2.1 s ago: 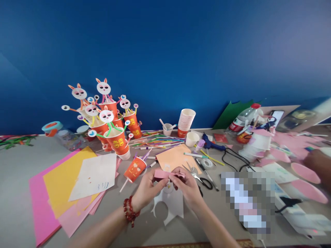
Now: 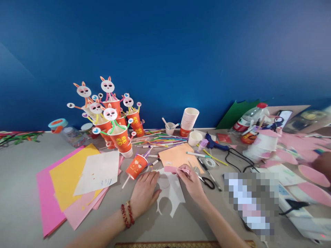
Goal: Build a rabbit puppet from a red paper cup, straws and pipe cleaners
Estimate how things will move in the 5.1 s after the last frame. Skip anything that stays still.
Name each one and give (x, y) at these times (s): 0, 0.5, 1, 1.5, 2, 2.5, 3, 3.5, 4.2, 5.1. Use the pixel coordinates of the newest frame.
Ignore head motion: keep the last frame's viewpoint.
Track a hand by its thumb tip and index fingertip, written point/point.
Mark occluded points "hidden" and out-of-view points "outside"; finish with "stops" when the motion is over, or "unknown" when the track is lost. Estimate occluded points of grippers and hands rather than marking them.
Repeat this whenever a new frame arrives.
pink paper strip: (171, 169) (169, 171) (168, 176) (166, 179) (161, 176) (166, 174) (161, 175) (162, 173) (162, 176) (162, 171)
left hand: (158, 189)/(161, 174) (160, 189)/(162, 175) (164, 172)/(165, 175) (164, 174)/(166, 181) (157, 175)/(161, 174) (151, 170)/(154, 160) (165, 177)/(165, 180) (164, 175)/(164, 179) (169, 179)/(169, 184) (167, 172)/(167, 179)
right hand: (178, 169)/(178, 174) (175, 170)/(176, 176) (173, 173)/(172, 179) (168, 178)/(169, 182) (172, 175)/(172, 165) (169, 175)/(172, 182) (168, 177)/(170, 184) (169, 178)/(172, 185) (172, 179)/(173, 185) (205, 184)/(207, 188)

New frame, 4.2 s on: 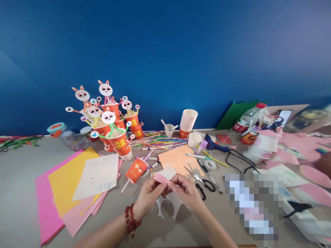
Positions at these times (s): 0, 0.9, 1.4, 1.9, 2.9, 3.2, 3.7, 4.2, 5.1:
pink paper strip: (161, 179) (161, 174) (153, 166) (154, 167) (158, 173) (157, 173) (157, 173) stops
black-handled scissors: (199, 180) (200, 182) (200, 184) (178, 196) (173, 192) (172, 191) (172, 190) (175, 191) (175, 192)
left hand: (168, 182)/(168, 188) (166, 176)/(166, 183) (159, 168)/(161, 173) (158, 169)/(161, 170) (164, 174)/(167, 178) (164, 174)/(167, 179) (163, 174)/(167, 179) (164, 174)/(166, 181) (164, 174)/(164, 178)
right hand: (171, 182)/(172, 188) (205, 187)/(208, 190) (197, 188)/(200, 191) (184, 212)/(183, 207) (176, 201)/(177, 200) (175, 201)/(176, 199) (175, 201)/(177, 199) (176, 201)/(179, 199) (175, 204)/(182, 201)

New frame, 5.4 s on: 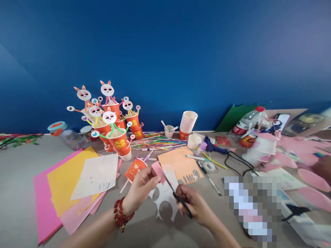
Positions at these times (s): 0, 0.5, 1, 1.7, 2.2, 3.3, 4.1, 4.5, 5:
pink paper strip: (159, 171) (160, 170) (162, 168) (164, 168) (165, 170) (170, 177) (171, 181) (170, 182) (166, 180)

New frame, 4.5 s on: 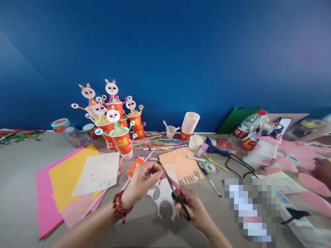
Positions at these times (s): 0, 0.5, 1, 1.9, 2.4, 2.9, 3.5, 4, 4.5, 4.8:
pink paper strip: (173, 181) (168, 179) (169, 179) (167, 176) (167, 177) (168, 179) (171, 182) stops

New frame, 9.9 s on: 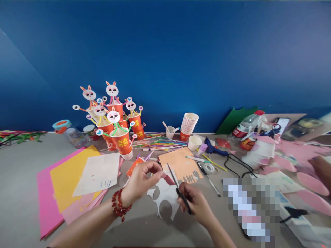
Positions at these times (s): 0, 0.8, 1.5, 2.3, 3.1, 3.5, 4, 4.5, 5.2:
pink paper strip: (169, 180) (171, 196) (174, 192) (175, 163) stops
black-handled scissors: (178, 190) (192, 184) (195, 192) stops
left hand: (163, 171)/(161, 175) (156, 179)/(155, 184) (157, 185)/(156, 189) (156, 182)/(157, 189) (163, 186)/(161, 189) (160, 182)/(160, 185) (162, 186)/(162, 189) stops
right hand: (174, 196)/(184, 198) (194, 189)/(199, 189) (174, 192)/(176, 194) (158, 186)/(162, 190) (177, 196)/(175, 199) (180, 186)/(178, 188) (213, 157)/(212, 155) (216, 145)/(218, 142) (202, 154)/(204, 148)

